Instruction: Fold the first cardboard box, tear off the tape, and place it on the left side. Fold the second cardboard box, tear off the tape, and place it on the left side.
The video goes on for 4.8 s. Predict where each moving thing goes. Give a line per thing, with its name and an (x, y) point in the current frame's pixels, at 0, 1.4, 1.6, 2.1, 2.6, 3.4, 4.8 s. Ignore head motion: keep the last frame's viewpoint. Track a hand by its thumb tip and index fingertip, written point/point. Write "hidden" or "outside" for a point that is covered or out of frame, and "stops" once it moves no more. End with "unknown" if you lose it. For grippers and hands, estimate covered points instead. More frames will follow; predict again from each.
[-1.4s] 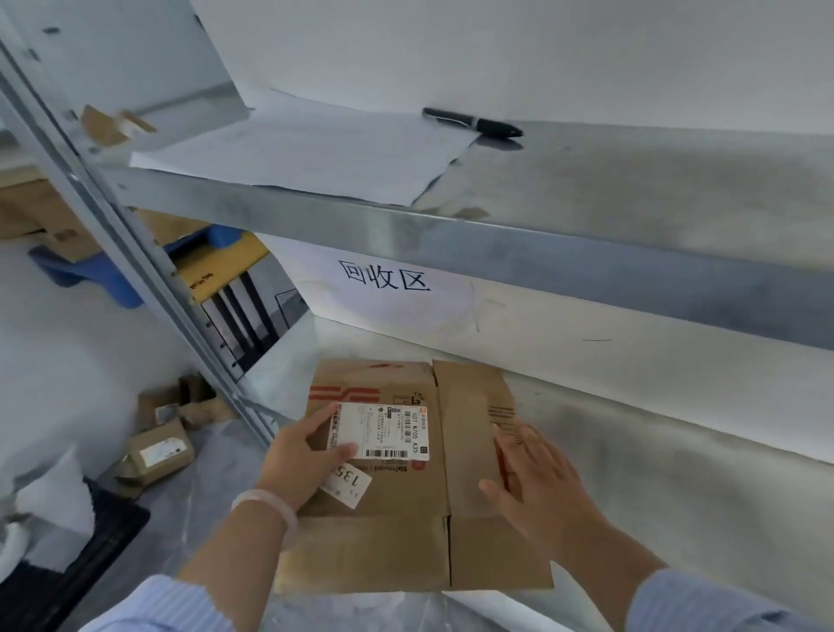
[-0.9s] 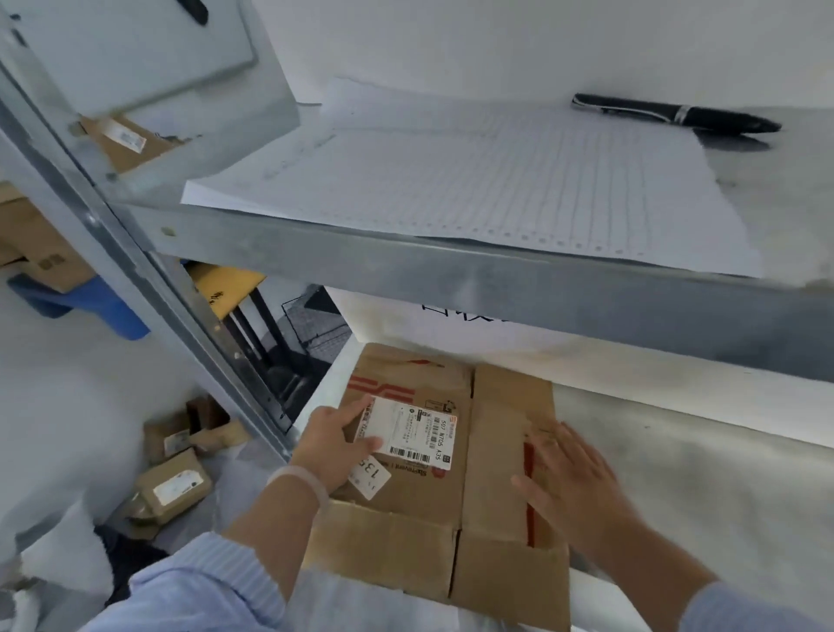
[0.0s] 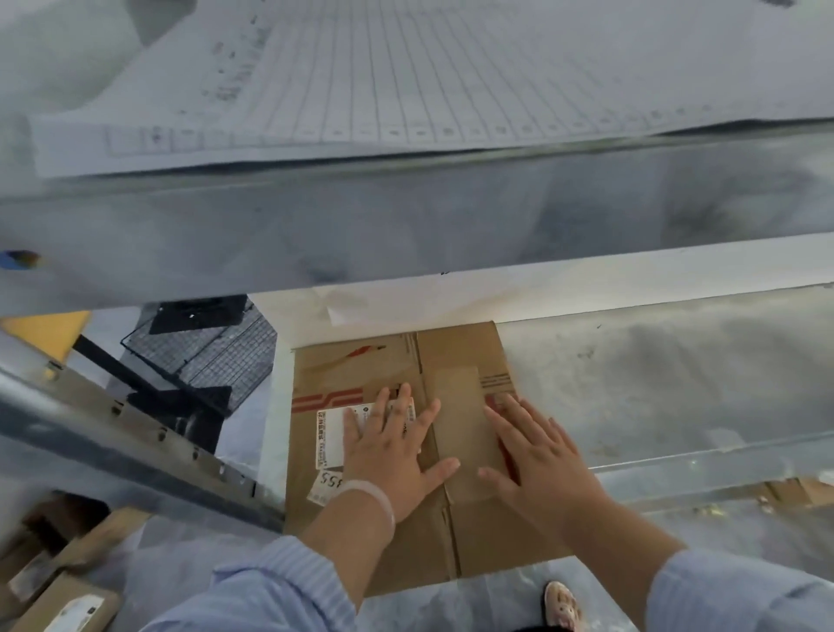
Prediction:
left hand: (454, 455)/(434, 395) outside outside outside outside outside outside
right hand: (477, 461)/(489, 397) outside outside outside outside outside outside

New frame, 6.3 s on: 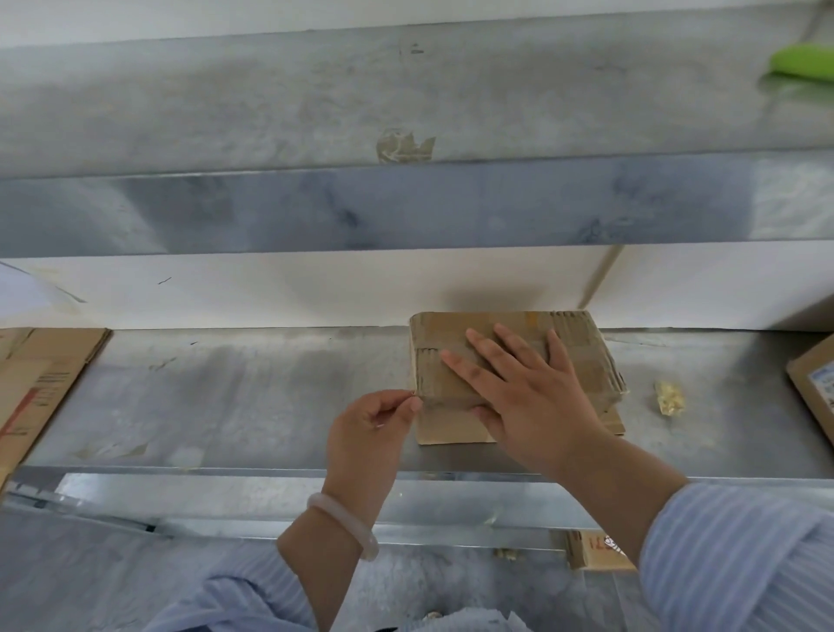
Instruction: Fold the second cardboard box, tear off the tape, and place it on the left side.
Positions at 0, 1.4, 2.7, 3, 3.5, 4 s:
strip of clear packing tape: (430, 361) (430, 361) (411, 356) (409, 349) (419, 349) (377, 369)
left hand: (417, 398)/(417, 396) (415, 403)/(413, 388) (384, 343)/(385, 347) (399, 346)/(394, 341) (409, 356)/(429, 340) (413, 327)/(429, 340)
right hand: (474, 407)/(450, 347) (474, 406)/(450, 345) (473, 409)/(451, 348) (475, 412)/(452, 351) (470, 413)/(451, 352) (474, 376)/(461, 364)

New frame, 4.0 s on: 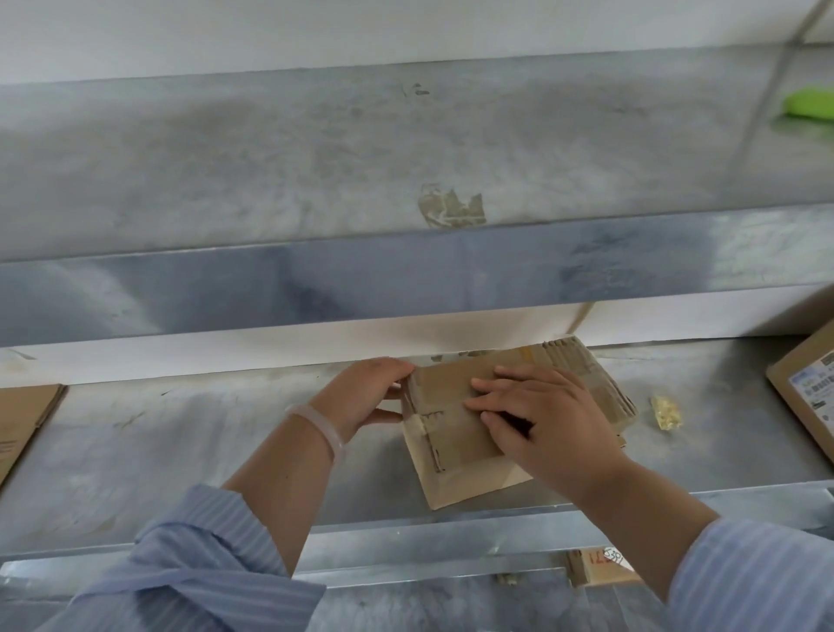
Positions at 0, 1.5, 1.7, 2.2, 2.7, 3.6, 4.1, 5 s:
small brown cardboard box: (513, 420) (507, 429) (507, 430) (507, 434) (507, 436) (533, 443) (535, 446) (539, 448)
left hand: (412, 363)/(429, 375) (395, 396)/(410, 390) (398, 391)/(420, 383) (399, 400)/(406, 400) (398, 392)/(406, 402) (447, 487)/(452, 450) (443, 474)/(434, 466) (449, 453)/(444, 463)
right hand: (484, 413)/(468, 400) (487, 424)/(469, 419) (488, 426)/(470, 419) (489, 433)/(472, 427) (489, 432)/(471, 427) (467, 427)/(447, 390) (466, 429)/(448, 398) (466, 430)/(449, 399)

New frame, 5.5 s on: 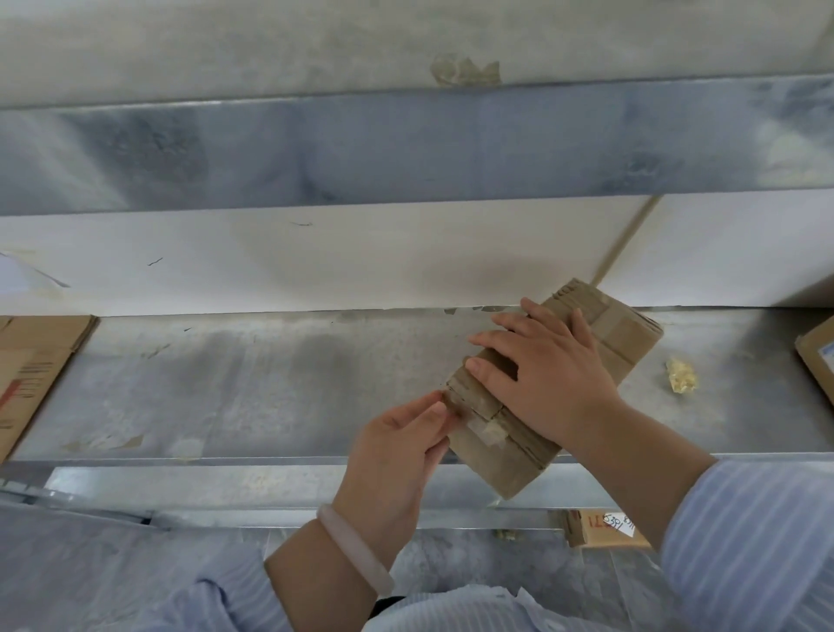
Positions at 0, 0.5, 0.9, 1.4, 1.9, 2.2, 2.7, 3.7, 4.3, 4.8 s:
strip of clear packing tape: (490, 433) (490, 433) (490, 433) (490, 433) (490, 433) (490, 433) (490, 433) (482, 411) (486, 410) (488, 407)
left hand: (446, 406)/(464, 392) (435, 391)/(442, 403) (437, 400)/(443, 410) (448, 396)/(442, 398) (442, 392)/(442, 409) (419, 382)/(425, 398) (449, 379)/(455, 387) (431, 382)/(441, 379) (453, 380)/(449, 368) (469, 399)/(465, 391)

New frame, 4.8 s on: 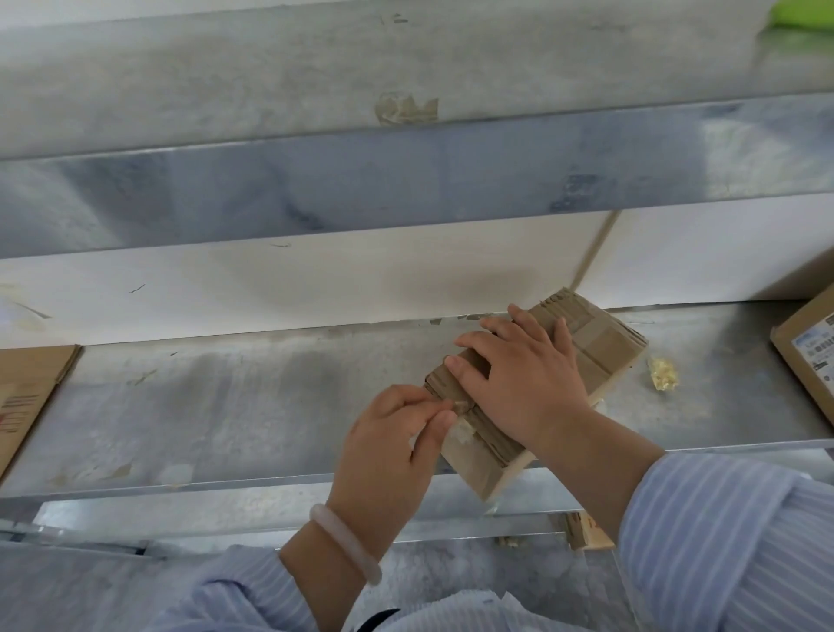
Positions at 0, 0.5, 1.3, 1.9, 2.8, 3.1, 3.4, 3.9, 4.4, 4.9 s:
small brown cardboard box: (532, 391) (535, 392) (517, 384) (510, 378) (523, 362) (522, 364) (464, 341) (488, 348) (530, 360) (533, 363)
strip of clear packing tape: (459, 420) (456, 418) (406, 347) (406, 347) (406, 347) (406, 347) (406, 347) (406, 347) (647, 331) (638, 341)
left hand: (452, 409)/(449, 401) (454, 414)/(448, 411) (400, 392)/(414, 365) (413, 403)/(425, 389) (442, 359)/(446, 333) (440, 367)/(444, 341) (438, 361)/(409, 288) (562, 369)/(521, 253) (631, 389)/(578, 279) (640, 400)/(588, 295)
right hand: (450, 352)/(456, 334) (452, 349)/(457, 333) (476, 361)/(466, 326) (479, 364)/(472, 339) (441, 397)/(438, 325) (483, 405)/(477, 295) (481, 399)/(498, 270) (607, 314)/(592, 265) (631, 337)/(631, 317) (647, 326)/(636, 322)

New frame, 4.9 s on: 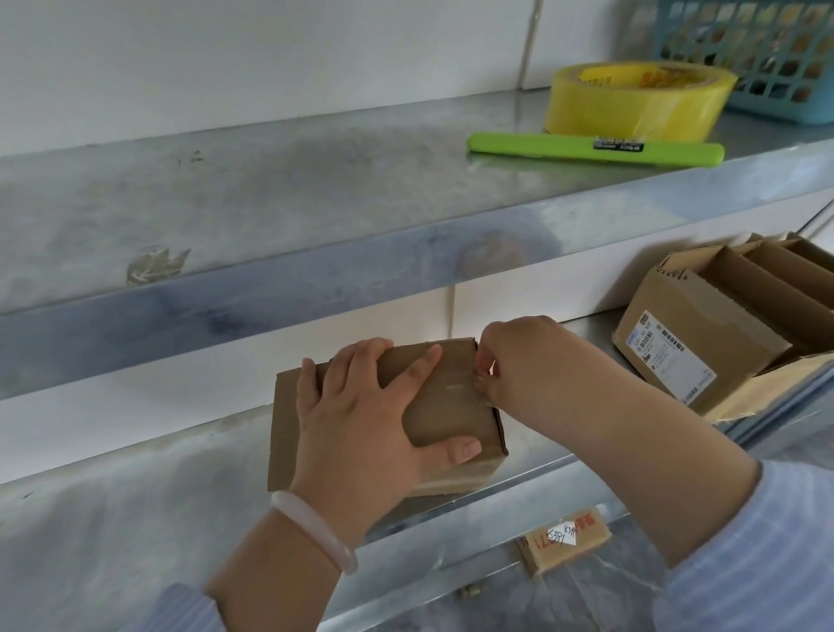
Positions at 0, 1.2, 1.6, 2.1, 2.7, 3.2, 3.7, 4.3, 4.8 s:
small brown cardboard box: (391, 422) (369, 412) (356, 411) (317, 422) (325, 454) (337, 444) stops
strip of clear packing tape: (476, 381) (431, 364) (435, 372) (348, 371) (323, 400) (318, 409) (347, 397) (357, 391) (366, 396)
left hand: (475, 437)/(432, 348) (431, 408)/(399, 320) (384, 409)/(362, 325) (340, 428)/(299, 337) (277, 447)/(253, 397) (278, 440)/(287, 403) (281, 434)/(304, 395) (294, 431)/(314, 392) (309, 425)/(317, 402)
right hand: (484, 365)/(478, 362) (426, 355)/(435, 362) (432, 352)/(438, 354) (348, 381)/(348, 376) (339, 385)/(339, 392) (319, 399)/(332, 421) (361, 393)/(371, 388) (354, 393)/(374, 398) (358, 395)/(368, 398)

